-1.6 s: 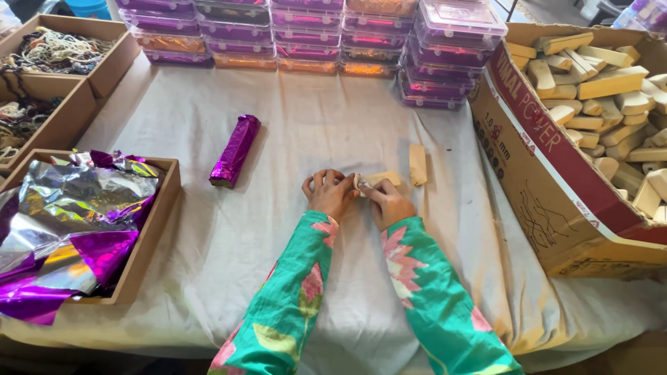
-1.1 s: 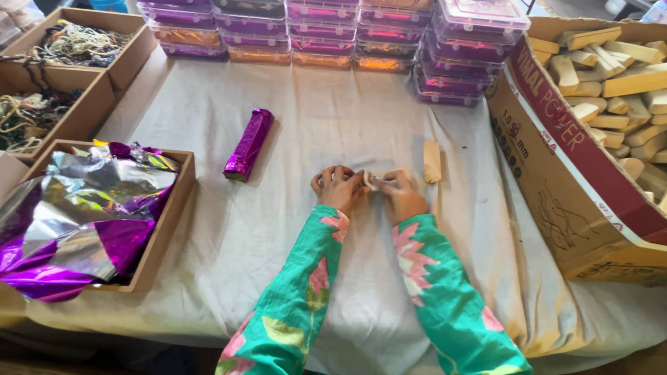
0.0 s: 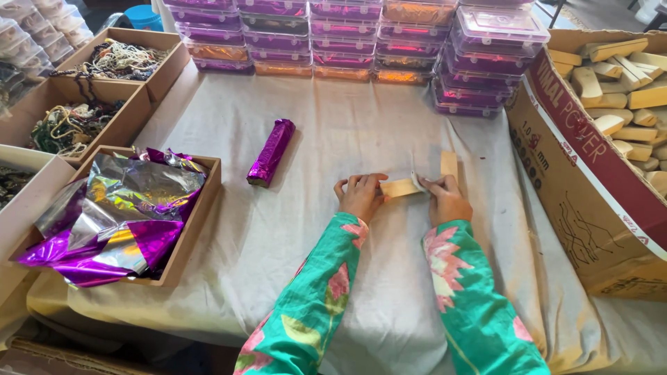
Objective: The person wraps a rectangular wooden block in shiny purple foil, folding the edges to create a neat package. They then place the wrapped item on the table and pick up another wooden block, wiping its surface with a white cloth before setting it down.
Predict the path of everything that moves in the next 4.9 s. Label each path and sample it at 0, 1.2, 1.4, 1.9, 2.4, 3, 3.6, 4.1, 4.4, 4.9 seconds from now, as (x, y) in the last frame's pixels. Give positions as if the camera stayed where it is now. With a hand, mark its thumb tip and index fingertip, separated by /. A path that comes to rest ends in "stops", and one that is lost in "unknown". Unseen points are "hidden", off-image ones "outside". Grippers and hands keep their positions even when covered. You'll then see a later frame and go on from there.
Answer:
small white cloth: (419, 183) (392, 191) (413, 187) (415, 186) (420, 183) (400, 188) (390, 187) (390, 188) (409, 184) (400, 183)
right hand: (433, 194)/(420, 179) (407, 203)/(390, 192) (427, 196)/(410, 185) (429, 195)/(414, 181) (436, 195)/(420, 180) (419, 198)/(401, 184) (406, 199)/(388, 188) (403, 205)/(388, 189) (423, 199)/(408, 181) (416, 198)/(401, 181)

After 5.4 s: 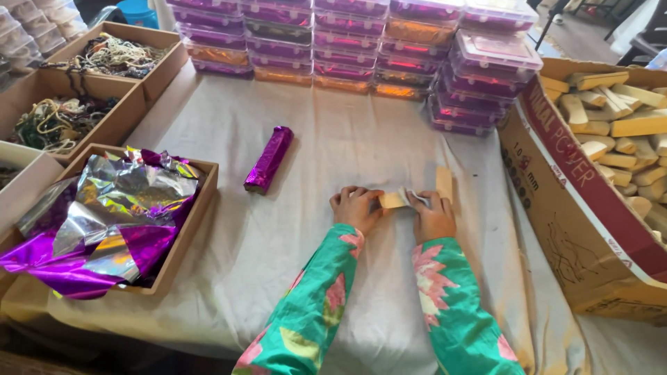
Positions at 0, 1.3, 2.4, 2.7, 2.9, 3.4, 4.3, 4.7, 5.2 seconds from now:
small white cloth: (407, 196) (410, 194) (392, 202) (416, 196) (403, 192) (383, 203) (401, 201) (410, 196) (409, 196)
left hand: (382, 213)/(380, 194) (379, 209)/(379, 193) (378, 211)/(377, 191) (386, 213)/(378, 197) (382, 215)/(380, 203) (379, 215)/(379, 182) stops
right hand: (420, 213)/(407, 192) (419, 210)/(410, 191) (397, 219)/(384, 201) (423, 216)/(415, 191) (417, 210)/(414, 186) (398, 222)/(389, 206) (417, 220)/(403, 197) (421, 214)/(408, 194) (423, 213)/(408, 192)

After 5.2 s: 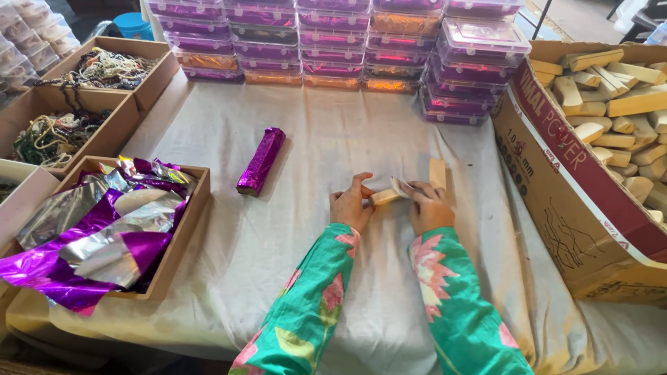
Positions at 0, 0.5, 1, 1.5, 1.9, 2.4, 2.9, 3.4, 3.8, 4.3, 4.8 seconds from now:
small white cloth: (399, 189) (393, 190) (392, 190) (379, 195) (381, 194) (394, 186) (386, 190) (401, 187) (383, 194) (401, 191) (390, 188)
left hand: (372, 208)/(369, 177) (372, 208)/(369, 175) (371, 207)/(370, 179) (375, 206)/(369, 192) (383, 204)/(377, 193) (383, 205)/(376, 192) (381, 204)/(375, 191) (374, 209)/(375, 196) stops
right hand: (414, 205)/(398, 185) (407, 207)/(392, 187) (408, 205)/(393, 188) (398, 208)/(382, 194) (397, 207)/(382, 190) (411, 204)/(398, 184) (405, 204)/(391, 186) (415, 203)/(403, 187) (401, 211)/(386, 194) (417, 207)/(403, 189) (411, 208)/(394, 187)

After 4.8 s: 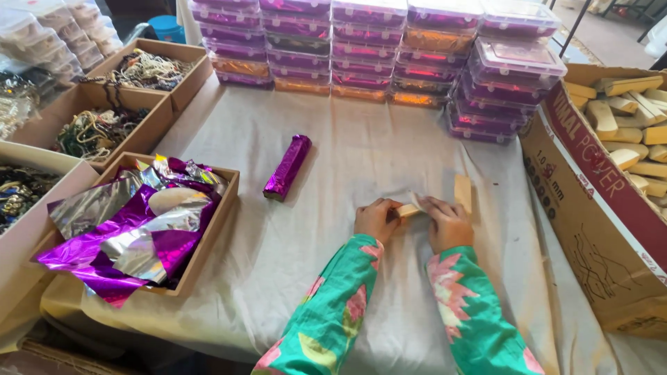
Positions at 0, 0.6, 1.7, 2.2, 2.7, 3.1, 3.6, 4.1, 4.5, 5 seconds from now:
small white cloth: (417, 201) (401, 211) (407, 209) (422, 208) (422, 210) (434, 204) (451, 187) (424, 236) (413, 252) (424, 203)
left hand: (401, 222)/(400, 209) (400, 221)/(397, 212) (408, 223)/(401, 207) (397, 224)/(402, 207) (400, 222)/(398, 209) (401, 221)/(398, 207) (396, 214)/(393, 201) (397, 218)/(392, 205) (397, 218)/(390, 205) (400, 221)/(386, 188)
right hand: (437, 222)/(421, 201) (418, 228)/(405, 212) (427, 223)/(413, 207) (441, 223)/(427, 205) (441, 224)/(426, 209) (447, 225)/(431, 206) (463, 210)/(453, 187) (446, 224)/(437, 224) (424, 239)/(417, 240) (443, 218)/(426, 203)

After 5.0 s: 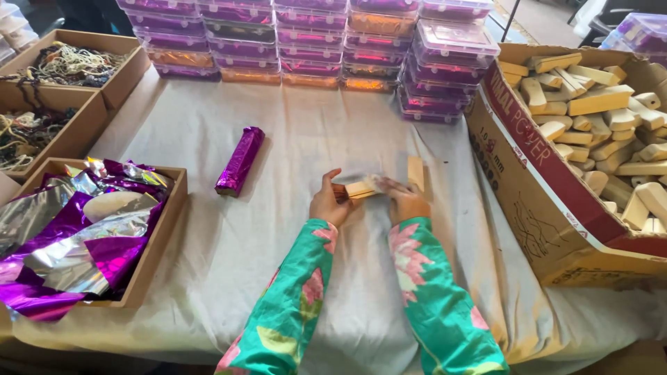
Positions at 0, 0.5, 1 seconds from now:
small white cloth: (376, 183) (357, 190) (348, 191)
right hand: (395, 196)/(378, 183) (376, 201)/(361, 186) (367, 206)/(351, 190)

